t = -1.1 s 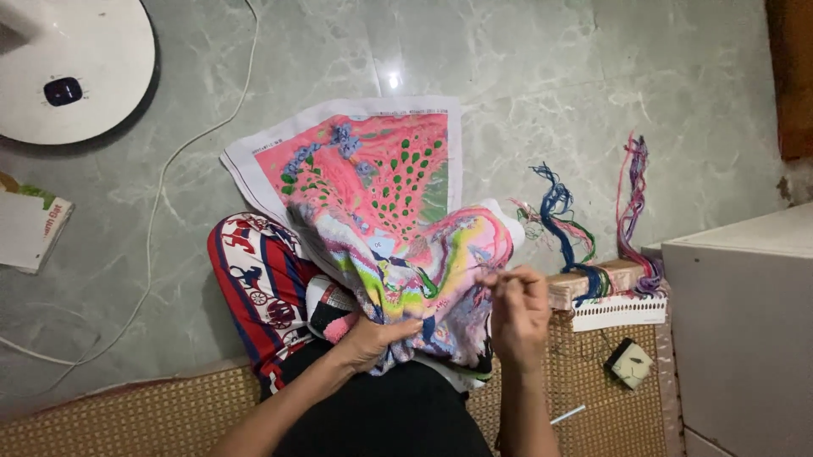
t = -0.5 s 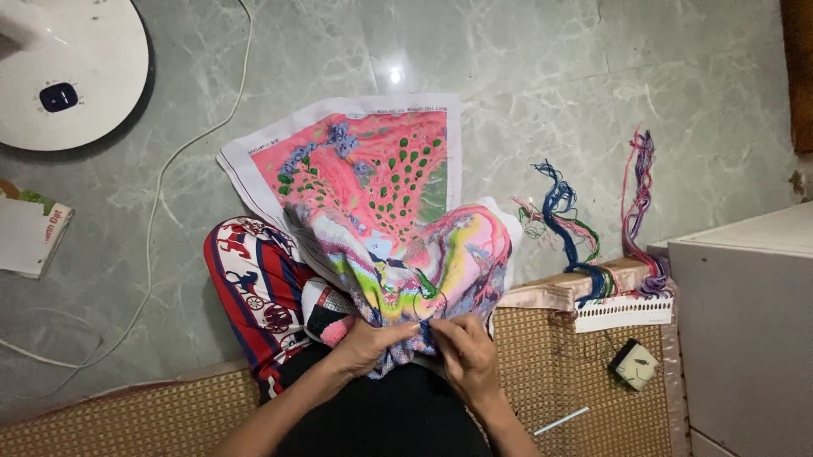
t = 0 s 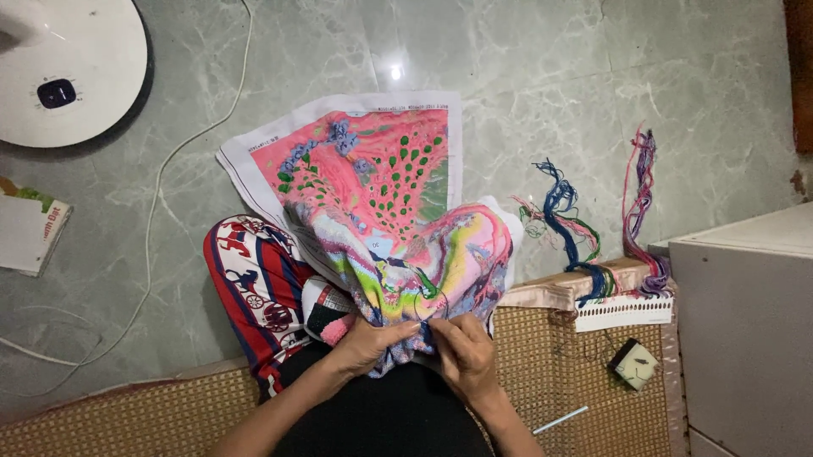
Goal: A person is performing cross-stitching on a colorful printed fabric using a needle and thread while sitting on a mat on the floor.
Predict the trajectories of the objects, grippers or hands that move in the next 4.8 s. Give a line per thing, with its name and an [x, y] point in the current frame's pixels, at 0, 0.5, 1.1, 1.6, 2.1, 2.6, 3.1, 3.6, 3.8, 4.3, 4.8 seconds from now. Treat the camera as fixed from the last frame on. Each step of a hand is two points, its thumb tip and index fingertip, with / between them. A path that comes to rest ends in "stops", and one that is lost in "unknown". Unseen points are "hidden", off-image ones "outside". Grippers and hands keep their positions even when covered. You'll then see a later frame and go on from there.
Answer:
needle with dark blue thread: [427, 321] [427, 320] [429, 321] [429, 324] [428, 327] [429, 327] [427, 323] [418, 332] [412, 362] [402, 408] [450, 325]
right hand: [436, 334]/[430, 321] [435, 332]/[432, 318] [437, 332]/[433, 323] [438, 333]/[431, 328] [437, 328]/[429, 328] [435, 328]/[428, 328] [431, 326]/[429, 326] [416, 340]/[419, 329] [411, 362]/[416, 363] outside [455, 336]/[448, 328]

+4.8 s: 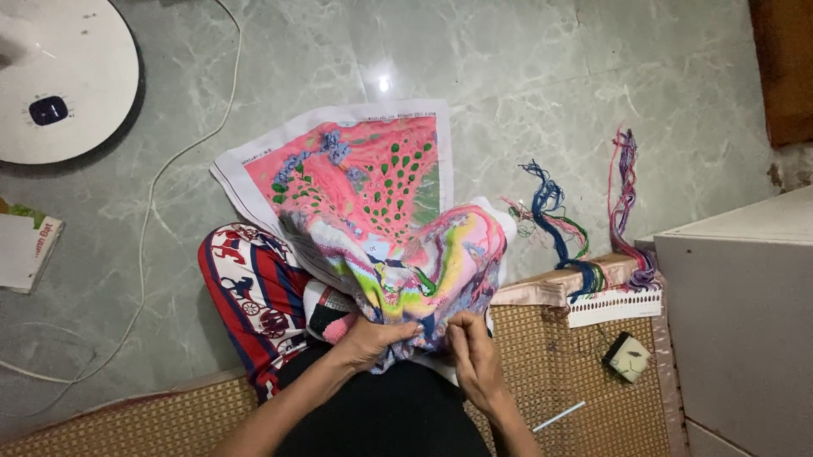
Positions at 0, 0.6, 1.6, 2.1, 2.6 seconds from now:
needle with dark blue thread: [447, 324] [429, 324] [432, 319] stops
right hand: [452, 334]/[446, 327] [434, 331]/[432, 319] [436, 326]/[435, 317] [444, 327]/[432, 317] [444, 325]/[428, 317]

